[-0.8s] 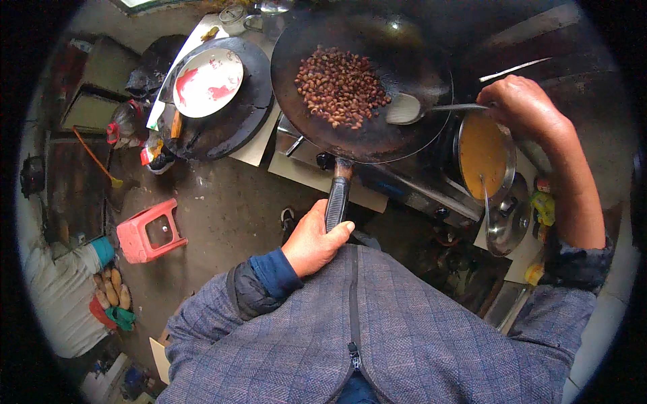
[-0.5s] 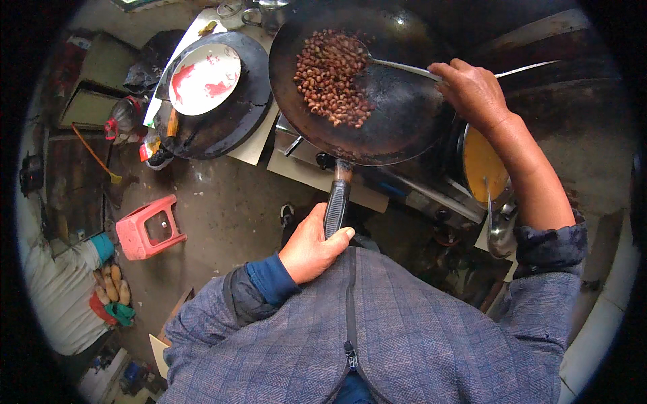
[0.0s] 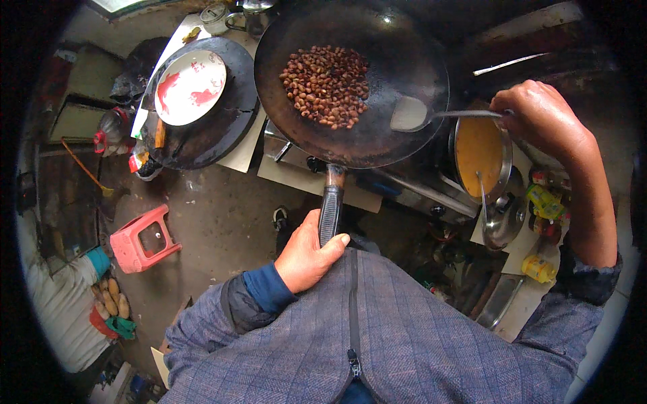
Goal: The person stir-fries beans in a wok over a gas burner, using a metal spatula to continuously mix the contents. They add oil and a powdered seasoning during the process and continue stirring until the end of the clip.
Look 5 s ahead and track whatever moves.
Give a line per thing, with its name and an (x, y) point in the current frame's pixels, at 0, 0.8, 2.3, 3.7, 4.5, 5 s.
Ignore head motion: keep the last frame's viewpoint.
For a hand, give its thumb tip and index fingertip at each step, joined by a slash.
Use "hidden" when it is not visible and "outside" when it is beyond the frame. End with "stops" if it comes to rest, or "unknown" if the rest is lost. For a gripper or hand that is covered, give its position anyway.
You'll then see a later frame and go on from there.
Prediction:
metal spatula: (445, 114) (429, 108) (398, 115) (414, 85) (418, 106) (378, 68)
pile of reddish-brown beans: (326, 86) (326, 86) (370, 61) (339, 84) (324, 105) (321, 79)
left hand: (346, 237)/(336, 220) (347, 239)/(337, 220) (331, 90)/(327, 82) outside (328, 216)/(316, 196) (353, 218)/(340, 219)
right hand: (508, 120)/(501, 109) (493, 116)/(493, 111) (451, 164)/(456, 146) (467, 119)/(474, 108) (471, 112)/(472, 109) (432, 84)/(435, 86)

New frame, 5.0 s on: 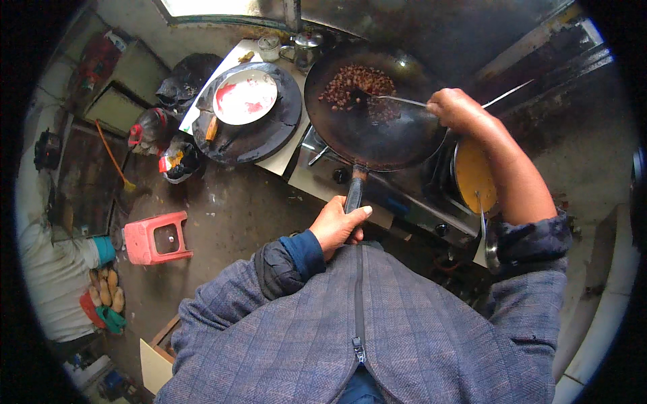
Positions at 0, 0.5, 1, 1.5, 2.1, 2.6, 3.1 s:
metal spatula: (394, 99) (410, 100) (415, 144) (442, 130) (415, 120) (401, 99) (410, 98)
pile of reddish-brown beans: (359, 91) (364, 99) (356, 108) (366, 94) (350, 104) (357, 91) (360, 93)
left hand: (369, 209)/(358, 212) (368, 210)/(354, 196) (367, 208)/(356, 202) (367, 208)/(353, 189) (366, 208)/(353, 192) (367, 210)/(352, 186) (357, 214)/(340, 190)
right hand: (433, 111)/(436, 113) (438, 116)/(438, 111) (455, 139)/(455, 137) (476, 126)/(476, 124) (454, 120)/(455, 121) (436, 110)/(433, 108) (436, 114)/(439, 111)

